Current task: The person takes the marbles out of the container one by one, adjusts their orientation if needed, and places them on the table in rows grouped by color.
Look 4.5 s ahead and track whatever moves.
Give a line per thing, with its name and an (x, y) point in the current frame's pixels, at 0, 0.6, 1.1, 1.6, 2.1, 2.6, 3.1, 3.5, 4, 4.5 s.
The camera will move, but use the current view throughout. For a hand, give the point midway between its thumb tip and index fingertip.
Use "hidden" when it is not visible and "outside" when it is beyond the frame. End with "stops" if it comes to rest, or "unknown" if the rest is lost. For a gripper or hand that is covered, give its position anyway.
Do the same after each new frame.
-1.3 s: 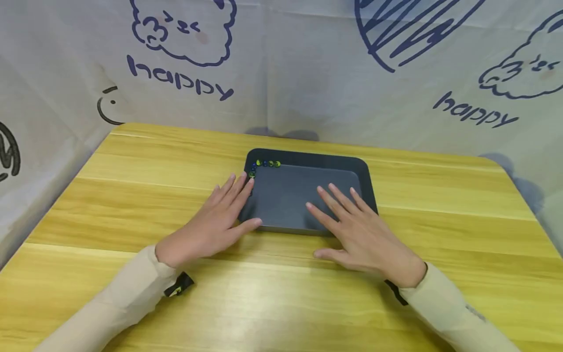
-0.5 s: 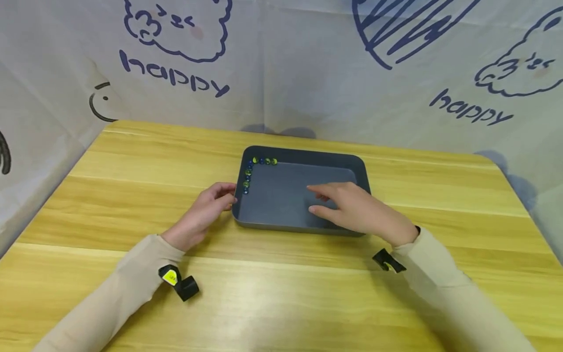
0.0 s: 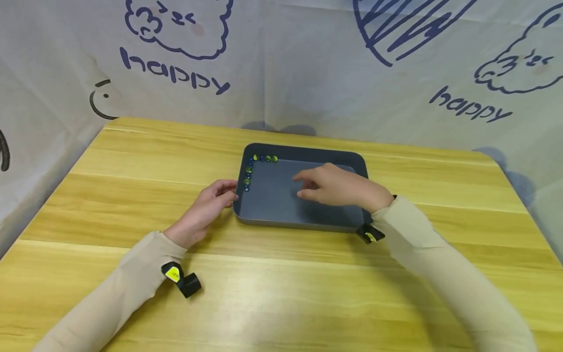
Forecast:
clear blue-green glass marble: (246, 189) (246, 189) (246, 189) (246, 189) (246, 189) hidden hidden hidden (254, 169) (257, 174)
right hand: (293, 188) (267, 173) (255, 178) (252, 181) (248, 185) (247, 189) (246, 190) (248, 184) (254, 168) (256, 175)

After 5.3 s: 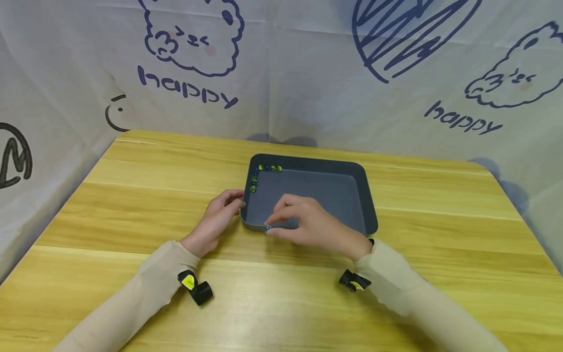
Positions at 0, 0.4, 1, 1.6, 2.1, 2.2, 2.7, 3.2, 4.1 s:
clear blue-green glass marble: (267, 228) (264, 242) (264, 262) stops
right hand: (268, 229) (264, 241) (262, 259) (259, 256) (259, 255) (258, 255) (260, 257) (261, 257) (272, 247)

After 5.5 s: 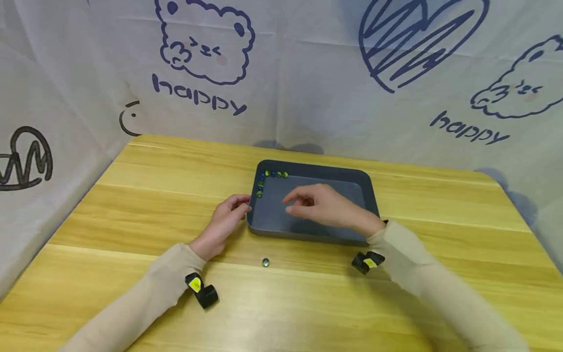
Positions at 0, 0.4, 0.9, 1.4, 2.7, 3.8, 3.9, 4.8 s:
clear blue-green glass marble: (260, 189) (260, 189) (260, 189) hidden (262, 184) (286, 179) (290, 181) (301, 215)
right hand: (283, 205) (278, 179) (272, 172) (262, 186) (261, 182) (285, 180) (287, 182) (297, 217)

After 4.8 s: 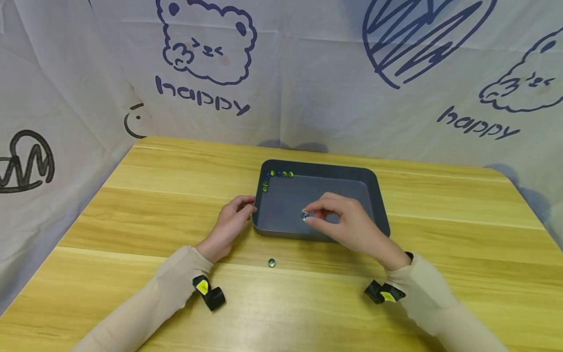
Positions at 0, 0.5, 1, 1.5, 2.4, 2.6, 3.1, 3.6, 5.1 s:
clear blue-green glass marble: (305, 215) (301, 231) (305, 246) (301, 259) (299, 265) stops
right hand: (302, 216) (300, 230) (302, 244) (297, 256) (295, 262) (296, 262) (297, 261) (296, 261) (314, 217)

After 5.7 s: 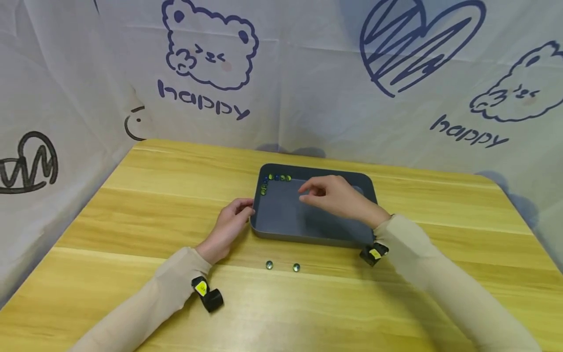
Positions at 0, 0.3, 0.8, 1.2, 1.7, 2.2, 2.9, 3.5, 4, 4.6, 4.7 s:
clear blue-green glass marble: (266, 183) (266, 183) (266, 183) (266, 183) (266, 183) (265, 184) (266, 184) (285, 162) (294, 161) (310, 177) (311, 182)
right hand: (298, 196) (291, 188) (277, 177) (265, 178) (265, 180) (264, 183) (269, 183) (284, 165) (293, 164) (308, 180) (310, 183)

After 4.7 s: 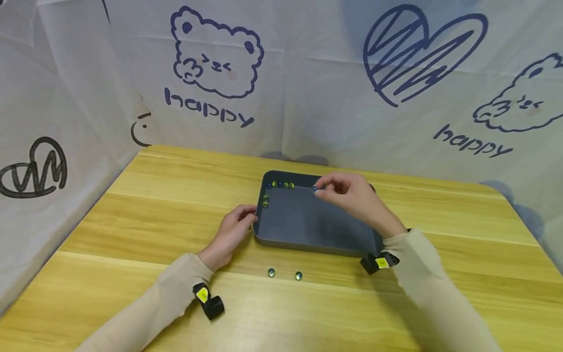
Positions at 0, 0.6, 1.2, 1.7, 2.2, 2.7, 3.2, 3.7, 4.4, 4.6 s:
clear blue-green glass marble: (314, 190) (323, 213) (327, 250) (332, 273) (327, 279) (327, 279) (325, 279) (321, 278) (327, 279) (327, 279)
right hand: (313, 190) (321, 214) (325, 248) (329, 269) (326, 275) (324, 274) (323, 275) (321, 277) stops

